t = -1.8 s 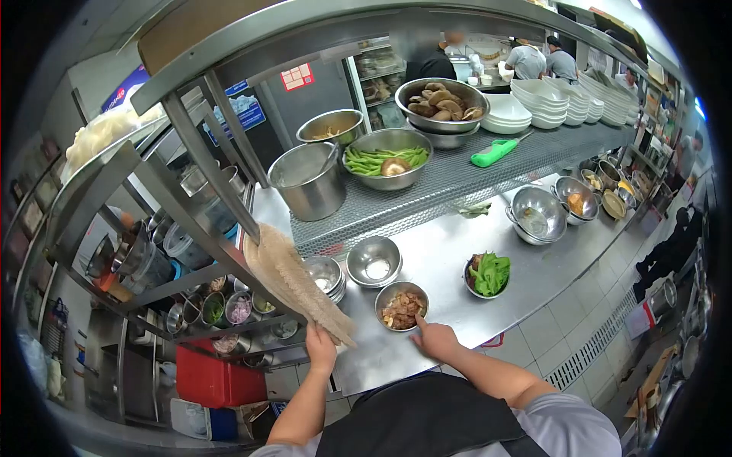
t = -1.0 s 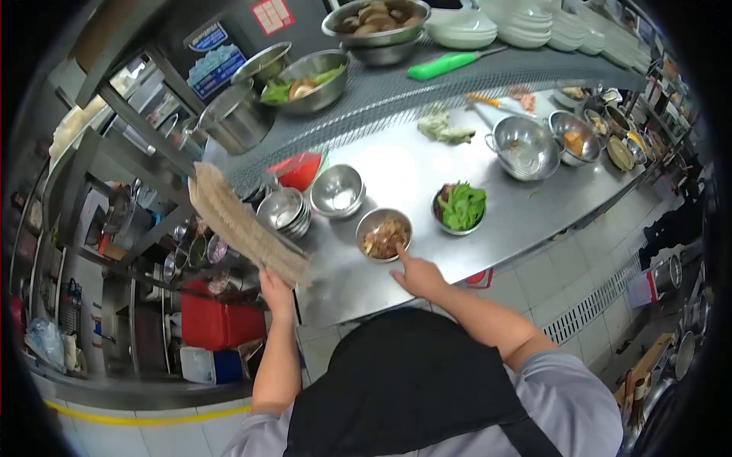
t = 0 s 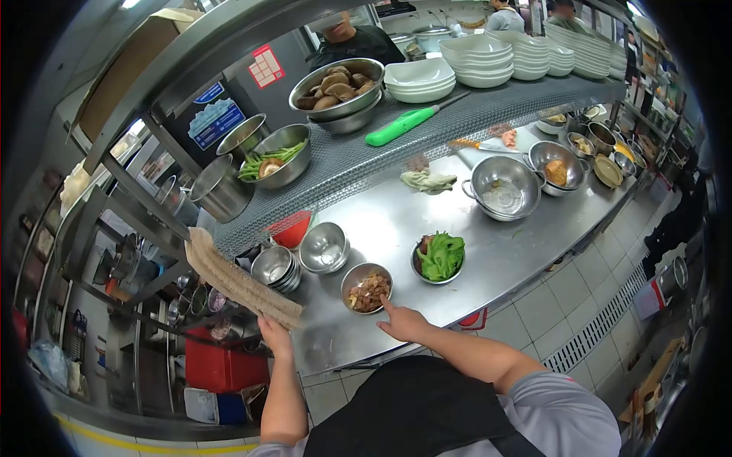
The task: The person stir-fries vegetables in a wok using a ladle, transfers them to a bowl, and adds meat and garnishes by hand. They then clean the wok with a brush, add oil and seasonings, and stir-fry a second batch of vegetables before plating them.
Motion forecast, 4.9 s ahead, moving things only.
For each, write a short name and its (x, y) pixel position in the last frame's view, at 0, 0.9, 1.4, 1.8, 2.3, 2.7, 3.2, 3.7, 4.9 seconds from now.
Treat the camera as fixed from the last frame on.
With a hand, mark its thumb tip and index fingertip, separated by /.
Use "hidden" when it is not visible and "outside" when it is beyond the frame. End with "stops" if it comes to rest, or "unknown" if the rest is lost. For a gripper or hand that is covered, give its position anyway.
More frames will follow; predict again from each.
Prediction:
first portion of meat slices: hidden hidden hidden hidden hidden hidden (374, 283) (423, 254) (436, 254)
left hand: (264, 313)/(270, 310) (359, 317)/(362, 324) outside (287, 420)/(287, 405) (281, 346)/(281, 352) (348, 305)/(350, 297) (364, 283)/(365, 279) (417, 247)/(415, 242) (358, 300)/(357, 296)
right hand: (379, 324)/(385, 296) (436, 331)/(439, 322) (438, 355)/(443, 347) (381, 304)/(386, 313) (382, 307)/(379, 310) (380, 311)/(378, 317) (390, 312)/(389, 323) (423, 313)/(422, 323) (403, 314)/(405, 322)

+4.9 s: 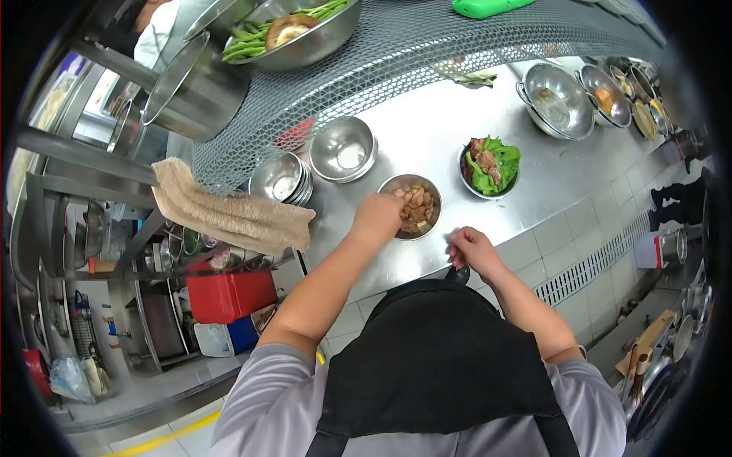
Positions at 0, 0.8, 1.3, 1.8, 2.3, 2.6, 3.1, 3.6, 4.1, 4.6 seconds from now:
beige towel: (229, 216) (229, 216) (229, 216) (229, 216) (229, 216) (229, 213) (219, 207) (221, 233) (201, 282) (272, 350)
second portion of meat slices: (403, 208) (390, 195) (476, 151) (479, 151) (479, 151) (479, 151) (479, 151) (479, 151) (479, 151) hidden
left hand: (394, 216)/(392, 211) (398, 200)/(394, 197) (470, 164)/(468, 152) (411, 209)/(413, 199) (291, 199)/(265, 190) (218, 224)/(207, 216) (245, 248)/(248, 229) (241, 265)/(255, 248) (265, 331)/(263, 303) (357, 365)/(355, 365)
right hand: (452, 235)/(454, 245) (488, 245)/(488, 256) (495, 236)/(496, 246) (503, 245)/(503, 252) (506, 249)/(504, 258) (480, 223)/(481, 231) (252, 257)/(261, 254) (315, 374)/(310, 361) (254, 321)/(270, 301) (373, 406)/(385, 393)

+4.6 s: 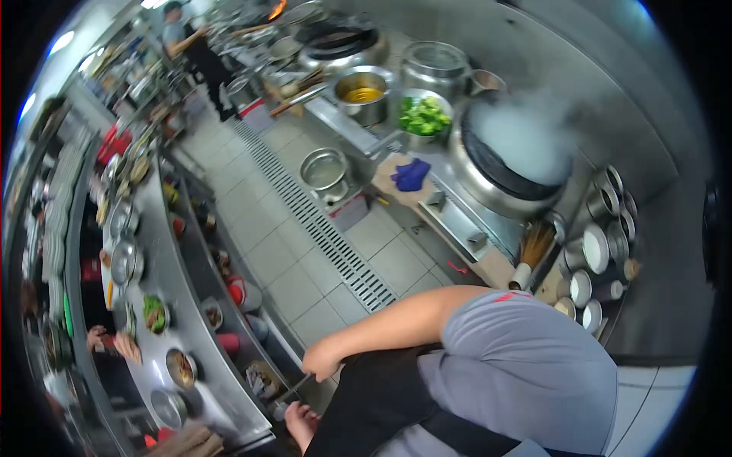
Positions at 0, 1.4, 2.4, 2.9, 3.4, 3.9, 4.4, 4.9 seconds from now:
long steel ladle with wooden grip: (548, 250) (548, 250) (548, 250) (548, 250) (548, 250) (548, 239) (520, 157) (548, 156)
left hand: (285, 401)/(291, 402) (282, 338)/(277, 338) (282, 364)/(280, 366) (286, 323)/(282, 325) (295, 289)/(292, 288) (287, 258)/(285, 260) (281, 268)/(278, 269) (290, 287)/(285, 288)
right hand: (324, 378)/(316, 369) (447, 298)/(457, 298) (433, 266)/(440, 266) (432, 272)/(438, 272) (516, 294)/(528, 297) (515, 298)/(517, 301) (526, 226)/(529, 213) (539, 190)/(541, 188)

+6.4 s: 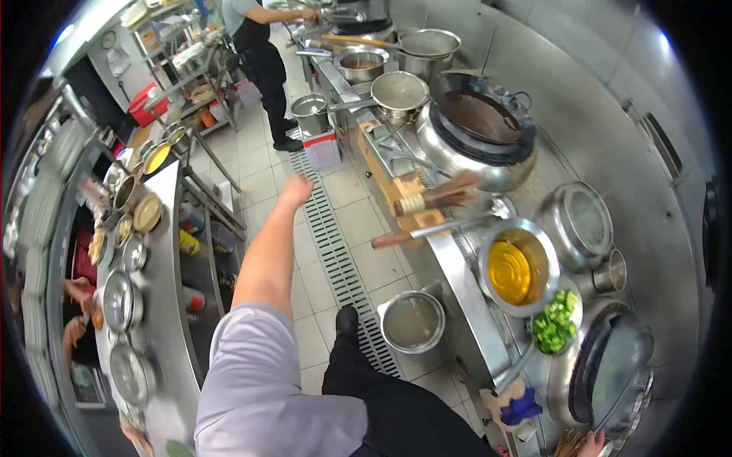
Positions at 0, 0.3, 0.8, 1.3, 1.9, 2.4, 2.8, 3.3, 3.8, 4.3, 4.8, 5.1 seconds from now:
long steel ladle with wooden grip: (621, 398) (612, 427) outside (578, 444) (604, 405) (611, 423) (618, 423) (625, 409) (617, 420) (608, 440) (607, 438) (598, 442)
fine mesh strainer with steel handle: (397, 91) (397, 91) (391, 79) (432, 36) (431, 44) stops
perforated steel skimmer: hidden hidden hidden (394, 80) (397, 86) (389, 75) (472, 101) (666, 320) (631, 358) (617, 382) (626, 369) (613, 393)
sliced green vegetables: (611, 376) (611, 376) (611, 376) (611, 376) (611, 376) (611, 376) (611, 376) (611, 376) (611, 376) (605, 404) (607, 378) (597, 391)
left hand: (312, 183)/(304, 185) (324, 106)/(315, 106) (317, 103)/(318, 108) (393, 41)/(395, 42) (359, 106)/(347, 108) (355, 107)/(348, 108) (363, 158)/(368, 150) (628, 330)/(625, 323) (609, 351)/(609, 341) (591, 392)/(590, 390) (595, 379)/(593, 377) (590, 400)/(588, 399)
right hand: (593, 434)/(600, 428) outside/(579, 455) outside outside outside outside outside/(590, 455) (600, 450)/(608, 440) outside/(599, 455) outside outside outside

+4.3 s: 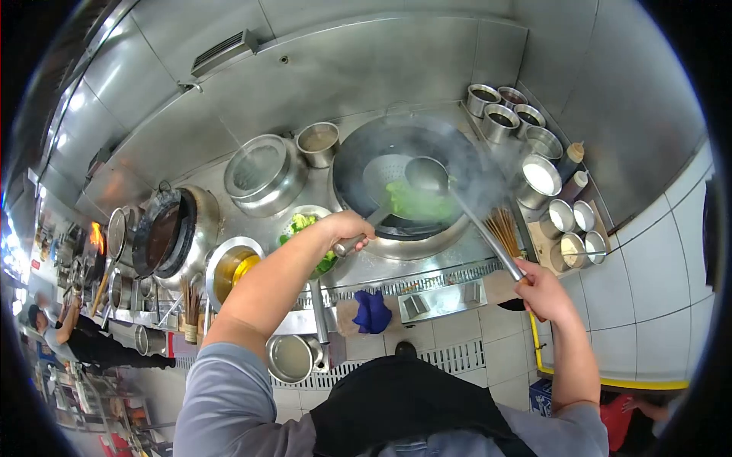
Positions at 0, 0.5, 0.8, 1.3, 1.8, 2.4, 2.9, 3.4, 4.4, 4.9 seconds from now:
long steel ladle with wooden grip: (465, 209) (473, 201) (459, 226) (509, 149) (490, 143) (510, 134) (465, 168) (431, 208) (471, 185) (449, 196)
perforated steel skimmer: (392, 184) (381, 169) (406, 190) (420, 136) (417, 147) (412, 137) (367, 132) (352, 126) (375, 162) (348, 103)
sliced green vegetables: (419, 202) (408, 181) (414, 200) (423, 138) (410, 138) (405, 132) (365, 139) (354, 132) (378, 168) (354, 111)
left hand: (371, 237)/(368, 238) (359, 228)/(354, 231) (381, 239)/(377, 243) (383, 231)/(382, 228) (394, 246)/(395, 237) (401, 242)/(403, 229) (353, 212)/(355, 208) (338, 205)/(340, 202) (363, 226)/(360, 229) (332, 173)/(331, 176)
right hand: (519, 287)/(515, 260) (503, 261)/(503, 241) (479, 298)/(484, 273) (528, 256)/(533, 221) (522, 248)/(517, 216) (530, 247)/(531, 214) (485, 222)/(487, 201) (448, 247)/(446, 244) (487, 250)/(489, 221) (472, 250)/(468, 226)

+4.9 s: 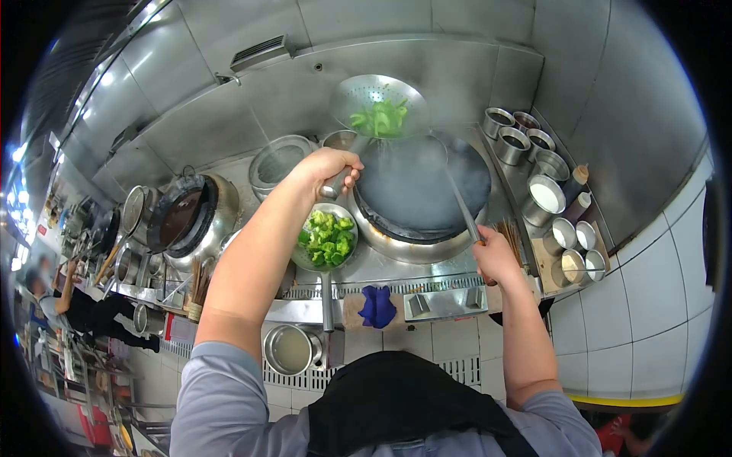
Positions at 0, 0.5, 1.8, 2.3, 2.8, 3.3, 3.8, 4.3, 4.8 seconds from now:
long steel ladle with wooden grip: (459, 199) (468, 187) (478, 129) (436, 206) (448, 189) (422, 185) (382, 202) (294, 197) (240, 202)
perforated steel skimmer: (379, 109) (373, 102) (404, 144) (424, 172) (405, 149) (352, 146) (116, 247) (122, 282) (134, 272)
sliced green vegetables: (380, 120) (376, 112) (403, 151) (411, 166) (418, 154) (378, 144) (346, 166) (276, 175) (229, 180)
left hand: (359, 165)/(358, 168) (354, 157)/(351, 160) (402, 213)/(399, 213) (419, 229)/(417, 233) (389, 214)/(385, 211) (352, 208)/(349, 212) (135, 299)/(137, 298) (136, 300)/(136, 303) (138, 301)/(143, 299)
right hand: (477, 247)/(475, 228) (482, 238)/(484, 218) (500, 249)/(511, 208) (463, 225)/(458, 226) (478, 221)/(477, 214) (478, 224)/(454, 218) (425, 243)/(408, 234) (311, 217)/(309, 216) (245, 223)/(249, 225)

